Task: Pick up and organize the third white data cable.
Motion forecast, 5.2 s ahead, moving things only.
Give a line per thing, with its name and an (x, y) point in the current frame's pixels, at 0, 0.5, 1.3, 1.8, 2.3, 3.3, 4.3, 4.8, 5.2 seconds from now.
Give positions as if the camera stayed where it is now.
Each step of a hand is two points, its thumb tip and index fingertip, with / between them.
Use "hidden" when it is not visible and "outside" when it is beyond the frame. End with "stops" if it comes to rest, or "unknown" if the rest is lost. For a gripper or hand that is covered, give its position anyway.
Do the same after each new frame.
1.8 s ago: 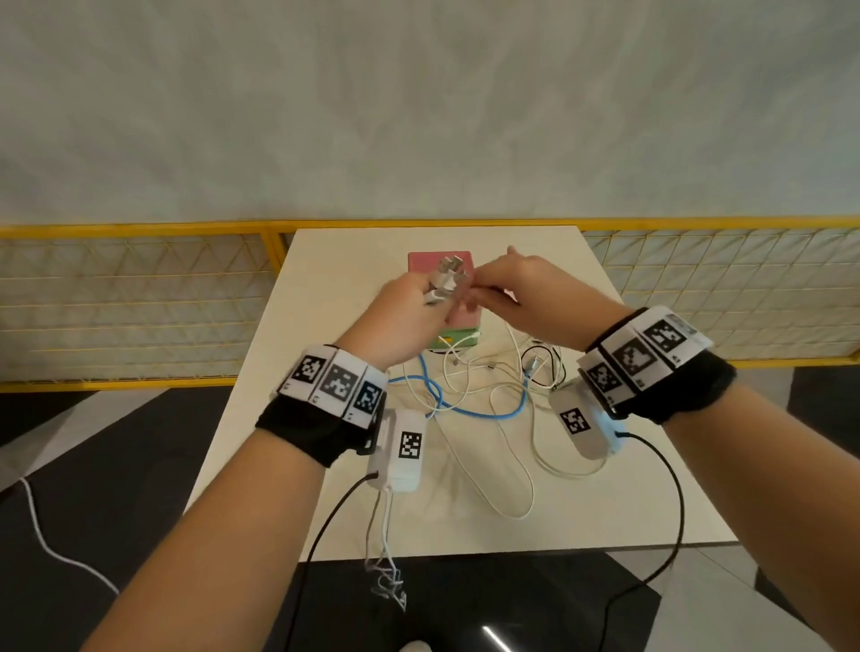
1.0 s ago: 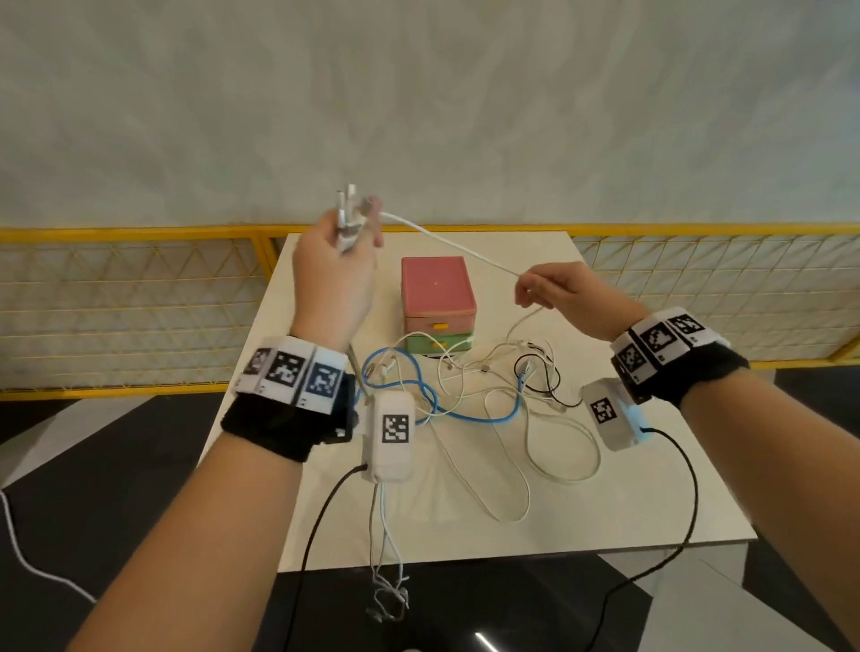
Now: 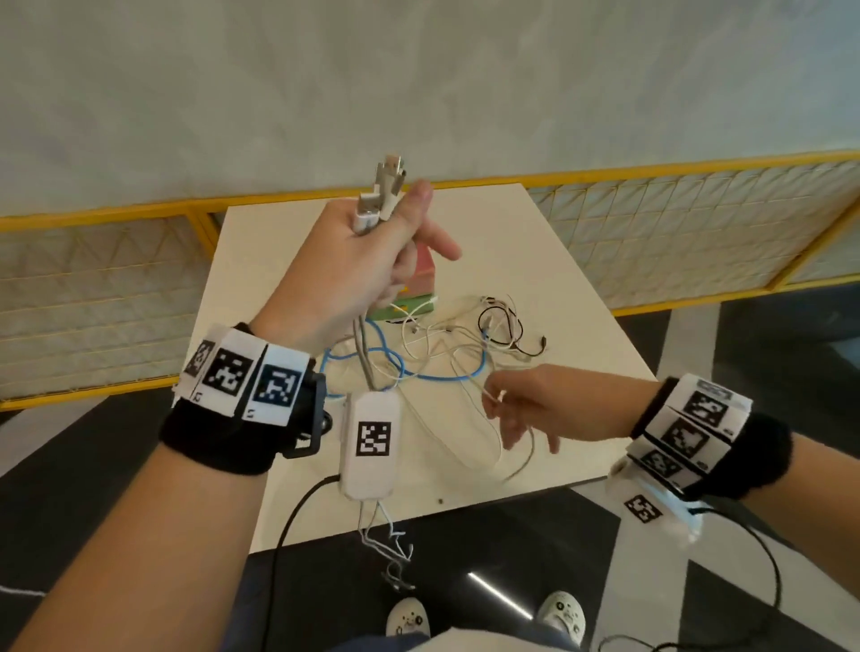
bundle of white data cables: (376, 204) (508, 282) (498, 286) (493, 295) (457, 273) (328, 205) (419, 281) (424, 258) (407, 266)
white data cable: (494, 410) (512, 453) hidden hidden hidden hidden hidden hidden hidden
white data cable: hidden hidden hidden hidden hidden hidden (445, 314) (460, 291) (425, 305)
left hand: (425, 182)/(454, 248) (567, 264)/(607, 326) (542, 241)/(536, 273) (487, 235)/(521, 245) (510, 273)/(525, 303) (373, 182)/(353, 241) (434, 263)/(441, 272) (446, 243)/(450, 256) (430, 251)/(437, 284)
right hand: (501, 408)/(492, 419) (499, 366)/(479, 376) (503, 313)/(495, 351) (483, 318)/(476, 346) (460, 313)/(446, 324) (454, 431)/(428, 425) (449, 313)/(443, 320) (440, 353)/(430, 346) (427, 302)/(432, 281)

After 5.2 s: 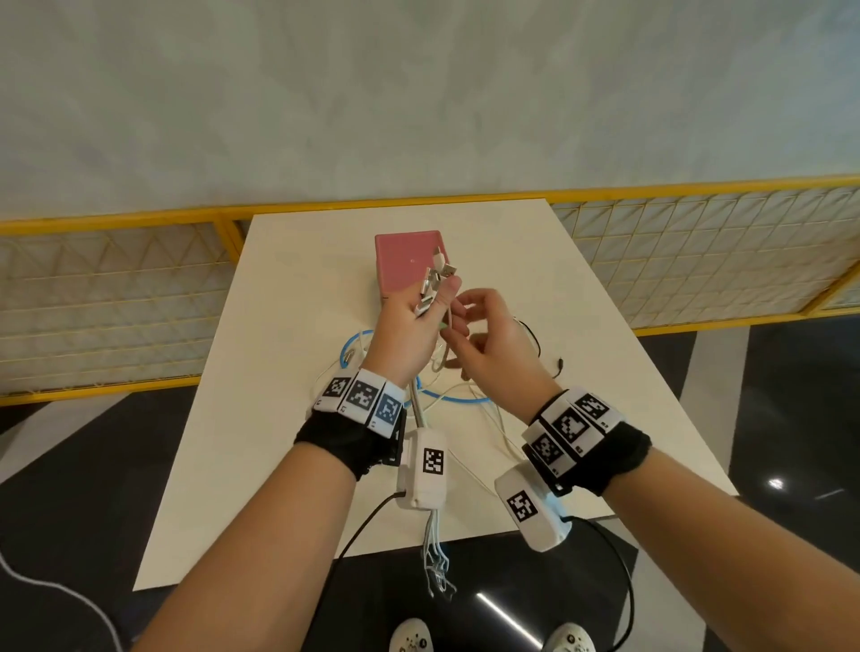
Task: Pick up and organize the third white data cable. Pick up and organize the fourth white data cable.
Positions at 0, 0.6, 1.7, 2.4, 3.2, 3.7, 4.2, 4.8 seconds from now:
bundle of white data cables: (431, 289) (405, 308) (349, 255) (335, 255) (319, 239) (372, 243) (405, 259) (469, 296)
white data cable: (447, 329) (439, 352) (439, 258) (445, 257) (442, 259) (459, 244) (493, 322) (537, 457)
left hand: (456, 275)/(461, 308) (434, 295)/(442, 306) (369, 243)/(387, 253) (346, 252)/(371, 256) (331, 236)/(351, 227) (389, 231)/(391, 257) (430, 242)/(428, 274) (504, 284)/(524, 317)
right hand: (450, 327)/(456, 306) (440, 357)/(430, 374) (458, 266)/(461, 290) (469, 259)/(474, 285) (481, 262)/(486, 288) (488, 252)/(492, 281) (515, 350)/(521, 355) (542, 462)/(524, 454)

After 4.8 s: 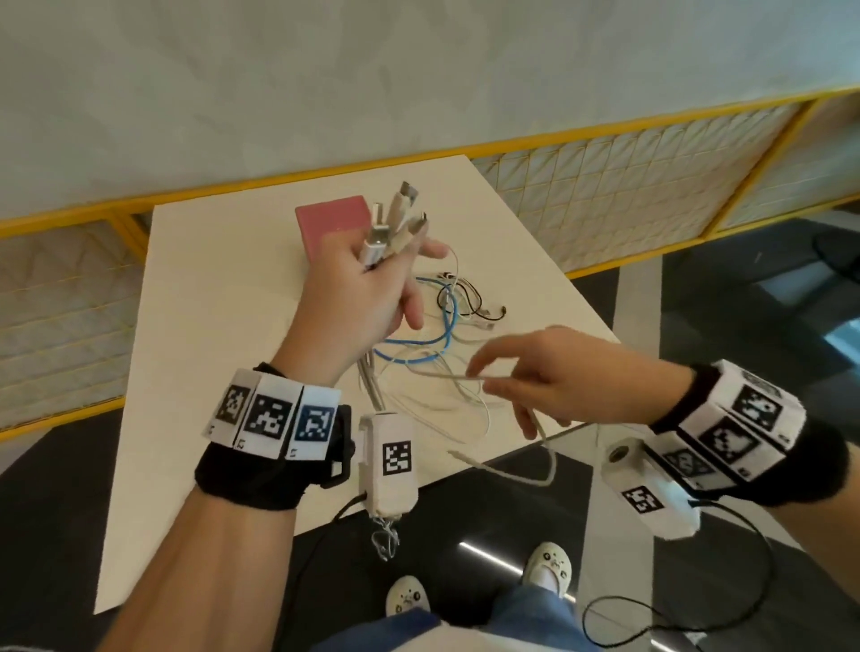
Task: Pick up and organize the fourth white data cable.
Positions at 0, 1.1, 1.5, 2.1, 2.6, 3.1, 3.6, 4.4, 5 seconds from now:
bundle of white data cables: (387, 235) (450, 228) (450, 264) (378, 202) (234, 148) (259, 247) (329, 279) (236, 235) (262, 205)
white data cable: hidden hidden hidden hidden hidden (380, 379) (380, 307) (369, 320) (388, 244)
left hand: (419, 218)/(444, 249) (487, 196)/(492, 174) (462, 180)/(458, 223) (418, 167)/(433, 251) (284, 116)/(260, 186) (291, 216)/(308, 277) (358, 266)/(362, 295) (255, 196)/(291, 234) (306, 177)/(343, 171)
right hand: (483, 384)/(467, 382) (453, 289)/(449, 323) (442, 287)/(435, 314) (408, 279)/(388, 286) (410, 382)/(393, 371) (387, 363)/(385, 351) (373, 292)/(378, 275) (383, 321)/(388, 352) (405, 241)/(411, 268)

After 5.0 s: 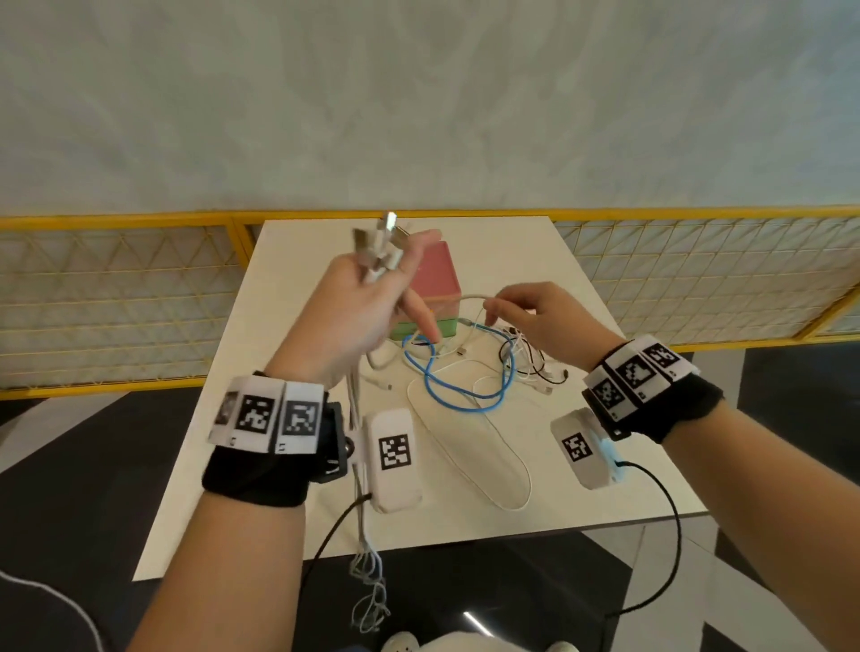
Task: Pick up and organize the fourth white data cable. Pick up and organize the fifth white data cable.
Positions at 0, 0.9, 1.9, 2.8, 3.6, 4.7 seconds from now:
bundle of white data cables: (379, 251) (445, 291) (441, 264) (424, 251) (486, 291) (597, 351)
white data cable: (470, 297) (341, 276) (288, 256) (281, 299) (315, 322) (588, 467)
left hand: (423, 235)/(453, 232) (473, 285)/(470, 322) (448, 274)/(457, 282) (437, 245)/(441, 271) (505, 298)/(502, 303) (667, 325)/(620, 411)
right hand: (489, 299)/(489, 324) (470, 287)/(469, 298) (452, 272)/(458, 285) (458, 247)/(465, 267) (511, 312)/(497, 280) (606, 478)/(575, 436)

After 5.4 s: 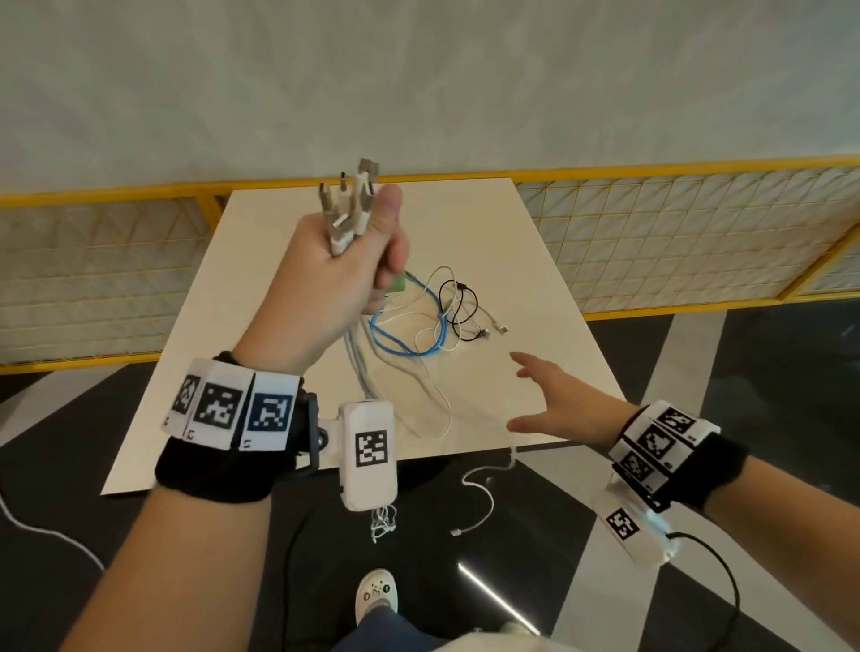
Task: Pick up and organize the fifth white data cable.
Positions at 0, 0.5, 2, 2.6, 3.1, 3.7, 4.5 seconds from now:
bundle of white data cables: (347, 218) (433, 241) (287, 119) (240, 249) (214, 259) (198, 255) (273, 243)
white data cable: hidden hidden hidden (346, 337) (305, 315) (299, 337) (309, 262)
left hand: (394, 185)/(403, 263) (487, 239)/(456, 157) (327, 82)/(344, 161) (276, 230)/(269, 278) (246, 245)/(229, 283) (224, 238)/(243, 273) (300, 223)/(320, 247)
right hand: (504, 424)/(508, 359) (435, 307)/(437, 329) (428, 324)/(422, 321) (385, 381)/(367, 379) (335, 341)/(319, 324) (324, 338)/(310, 337) (316, 280)/(317, 282)

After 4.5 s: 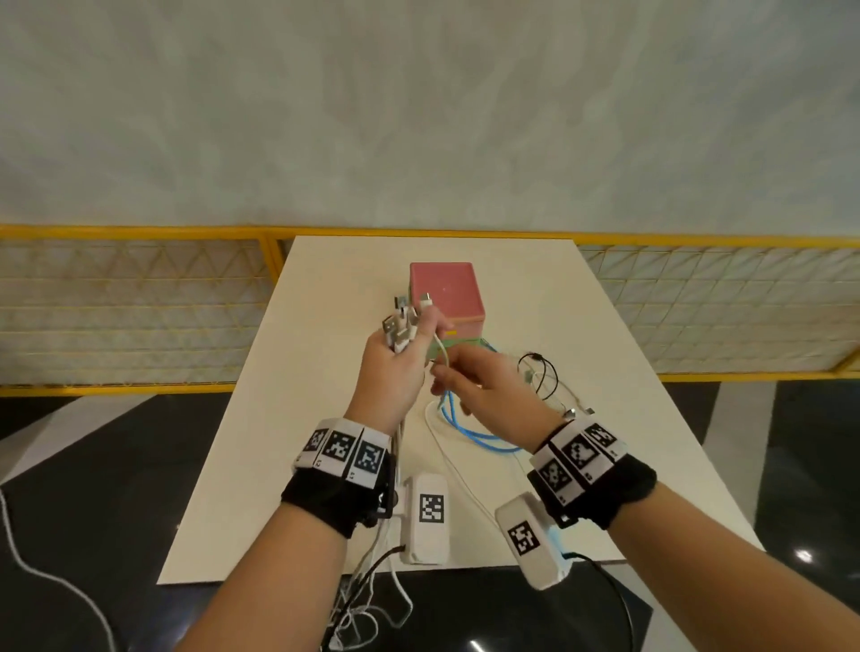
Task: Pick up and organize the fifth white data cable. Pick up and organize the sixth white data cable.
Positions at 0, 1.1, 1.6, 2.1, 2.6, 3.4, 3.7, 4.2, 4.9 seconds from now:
bundle of white data cables: (402, 329) (400, 262) (353, 249) (356, 237) (417, 256) (505, 326) (555, 349) (647, 387) (498, 301)
white data cable: (442, 355) (482, 277) (473, 280) (466, 275) (472, 258) (602, 344) (697, 597) outside hidden
left hand: (436, 311)/(449, 336) (423, 247)/(425, 288) (380, 205)/(430, 234) (365, 232)/(388, 242) (419, 268)/(446, 253) (535, 328)/(545, 349) (601, 327)/(612, 416) (725, 390)/(697, 338) (559, 268)/(561, 344)
right hand: (438, 369)/(438, 370) (479, 269)/(484, 287) (490, 293)/(485, 293) (501, 293)/(498, 313) (487, 272)/(479, 275) (592, 358)/(578, 351) (652, 534)/(659, 540) (646, 471)/(628, 496) (520, 429)/(524, 445)

